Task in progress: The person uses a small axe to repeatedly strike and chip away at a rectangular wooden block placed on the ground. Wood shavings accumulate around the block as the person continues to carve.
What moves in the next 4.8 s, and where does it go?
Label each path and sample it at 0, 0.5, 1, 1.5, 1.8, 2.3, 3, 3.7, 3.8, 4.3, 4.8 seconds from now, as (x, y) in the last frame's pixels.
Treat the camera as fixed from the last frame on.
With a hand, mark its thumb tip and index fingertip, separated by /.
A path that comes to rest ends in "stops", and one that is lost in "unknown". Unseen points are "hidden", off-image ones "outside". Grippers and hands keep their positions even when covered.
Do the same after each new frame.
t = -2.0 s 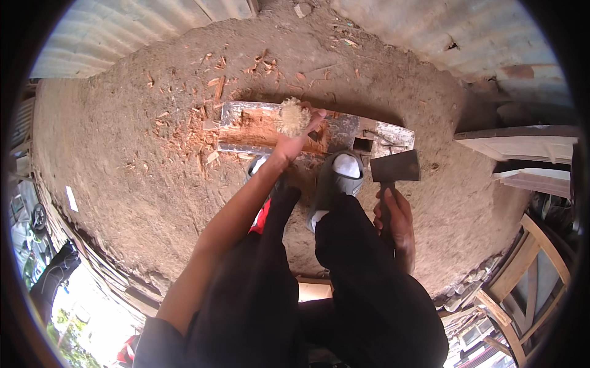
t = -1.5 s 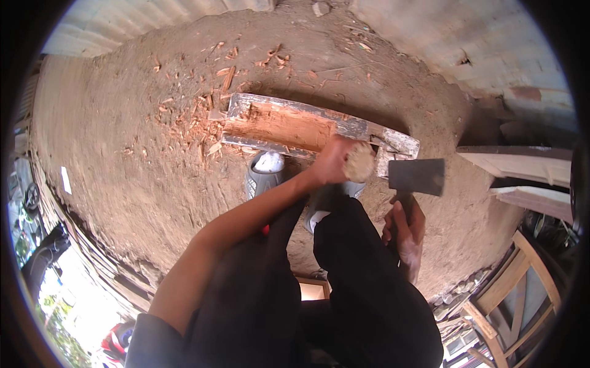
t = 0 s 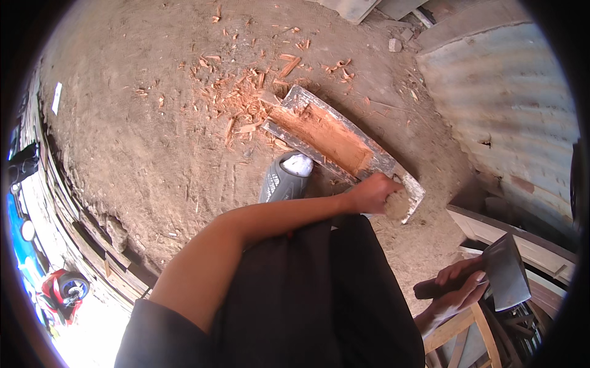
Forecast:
small axe with dark handle: (493, 272) (465, 252) (429, 225) (460, 242) (467, 234) (458, 196) (443, 173) (441, 205) (463, 225) (452, 226) (450, 216)
chisel with frayed wooden handle: (385, 195) (382, 191) (383, 187) (385, 188) (356, 147) (364, 155) (371, 162) (384, 186) (385, 196) (345, 131) (354, 136)
left hand: (387, 204)/(396, 194) (384, 200)/(396, 190) (394, 201)/(394, 191) (395, 200)/(395, 188) (373, 156)/(372, 141) (378, 163)/(378, 152) (388, 175)/(395, 157) (389, 197)/(393, 185) (386, 204)/(392, 193) (361, 136)/(362, 135) (372, 142)/(369, 143)
right hand: (481, 271)/(472, 257) (451, 253)/(438, 245) (413, 236)/(414, 234) (451, 246)/(437, 239) (460, 239)/(441, 231) (432, 201)/(431, 190) (410, 188)/(416, 179) (424, 217)/(424, 217) (442, 229)/(434, 226) (441, 234)/(429, 229) (437, 225)/(423, 219)

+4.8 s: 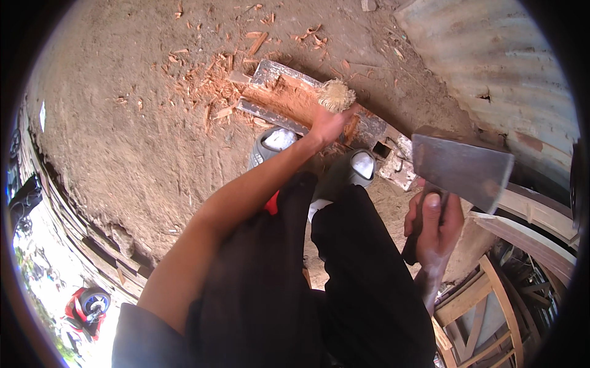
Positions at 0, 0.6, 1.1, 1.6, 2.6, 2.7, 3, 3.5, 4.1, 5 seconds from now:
small axe with dark handle: (451, 178) (467, 160) (433, 210) (403, 244) (421, 243) (420, 245) (412, 248) (409, 259) (389, 263) (374, 237)
chisel with frayed wooden handle: (336, 103) (348, 111) (346, 181) (361, 173) (359, 178) (359, 178) (357, 177) (358, 178) (359, 177) (356, 185)
left hand: (356, 106)/(353, 107) (368, 118)/(364, 106) (363, 179)/(356, 177) (373, 175)/(370, 172) (364, 185)/(366, 180) (364, 184)/(366, 179) (364, 185)/(366, 179) (361, 183)/(366, 177) (366, 184)/(365, 175) (362, 189)/(362, 186)
right hand: (436, 190)/(420, 183) (460, 174)/(433, 163) (411, 217)/(410, 206) (380, 230)/(386, 224) (401, 237)/(401, 237) (400, 238)/(401, 238) (394, 242)/(396, 239) (387, 234)/(388, 226) (383, 244)/(383, 231) (380, 240)/(382, 226)

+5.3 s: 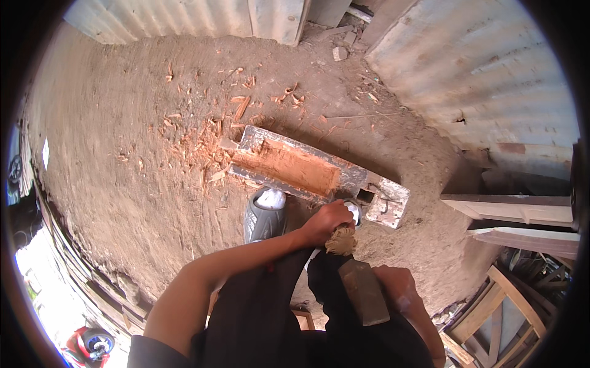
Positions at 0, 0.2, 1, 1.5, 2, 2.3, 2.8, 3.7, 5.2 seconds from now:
small axe with dark handle: (367, 291) (354, 282) (355, 265) (406, 249) (409, 244) (414, 237) (407, 232) (417, 232) (423, 232)
chisel with frayed wooden handle: (340, 229) (335, 226) (335, 219) (351, 215) (357, 203) (359, 202) stops
left hand: (350, 232)/(346, 227) (347, 229)/(343, 225) (347, 222)/(343, 217) (360, 220)/(365, 211) (365, 211)/(364, 201) (361, 210)/(365, 200) stops
right hand: (367, 289)/(368, 274) (361, 286)/(362, 269) (361, 276)/(364, 257) (397, 254)/(391, 244) (398, 244)/(392, 241) (404, 239)/(393, 244) (398, 233)/(386, 239) (413, 233)/(398, 236) (394, 242)/(398, 238)

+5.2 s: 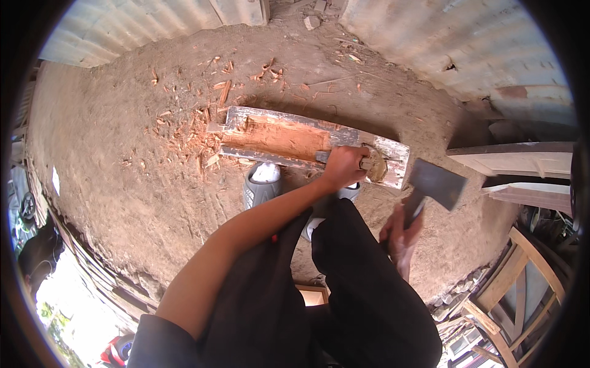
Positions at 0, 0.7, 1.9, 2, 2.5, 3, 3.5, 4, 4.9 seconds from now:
small axe with dark handle: (427, 189) (400, 187) (411, 183) (425, 187) (397, 181) (431, 189) (397, 180) (417, 190) (399, 179)
right hand: (396, 202)/(401, 198) (385, 207)/(390, 206) (393, 205)/(395, 203) (398, 203)/(399, 202) (383, 206)/(387, 204) (395, 203)/(396, 203) (383, 203)/(386, 204) (389, 204)/(389, 204) (384, 200)/(385, 202)

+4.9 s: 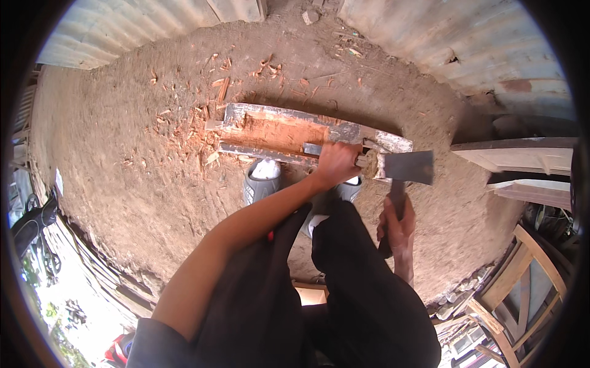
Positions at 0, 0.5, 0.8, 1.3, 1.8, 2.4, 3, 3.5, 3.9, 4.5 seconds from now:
small axe with dark handle: (402, 176) (411, 185) (414, 181) (393, 169) (420, 178) (413, 177) (401, 167) (385, 174) stops
chisel with frayed wooden handle: (350, 158) (351, 159) (347, 154) (342, 152) (343, 150) (340, 151) (338, 151) stops
left hand: (355, 166)/(358, 156) (354, 165)/(356, 156) (352, 160)/(353, 151) (351, 159)/(352, 148) (351, 155)/(353, 146) (351, 157)/(352, 149) (347, 160)/(348, 149) stops
right hand: (387, 198)/(388, 199) (383, 200)/(387, 198) (384, 196)/(386, 195) (379, 194)/(382, 195) (386, 192)/(387, 194) (382, 194)/(384, 196) (384, 192)/(386, 192) (371, 194)/(375, 194) (375, 190)/(377, 192) (372, 197)/(374, 198)

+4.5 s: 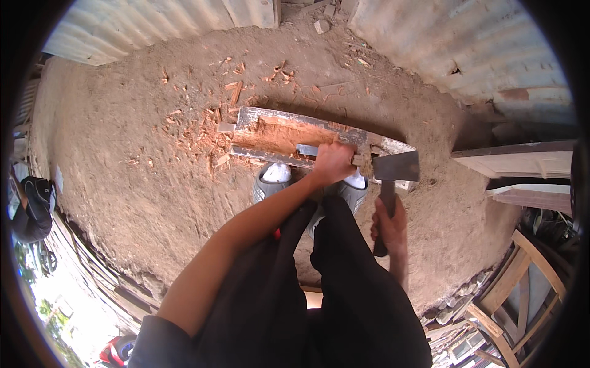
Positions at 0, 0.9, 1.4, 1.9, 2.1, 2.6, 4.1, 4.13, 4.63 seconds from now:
small axe with dark handle: (391, 175) (416, 191) (426, 204) (414, 191) (393, 195) (413, 196) (420, 178) (422, 178) (397, 168)
chisel with frayed wooden handle: (343, 157) (350, 165) (355, 168) (354, 167) (346, 171) (351, 168) (356, 162) (357, 162) (352, 155)
left hand: (354, 164)/(352, 156) (360, 175)/(360, 166) (360, 175)/(366, 165) (360, 178)/(362, 167) (354, 178)/(358, 167) (359, 177)/(363, 166) (364, 165)/(366, 156) (364, 168)/(367, 159) (362, 160)/(362, 151)
right hand: (379, 199)/(381, 201) (403, 213)/(399, 212) (415, 226)/(409, 224) (396, 214)/(395, 214) (384, 219)/(384, 219) (399, 216)/(395, 215) (397, 201)/(393, 198) (399, 198)/(395, 195) (390, 192)/(390, 190)

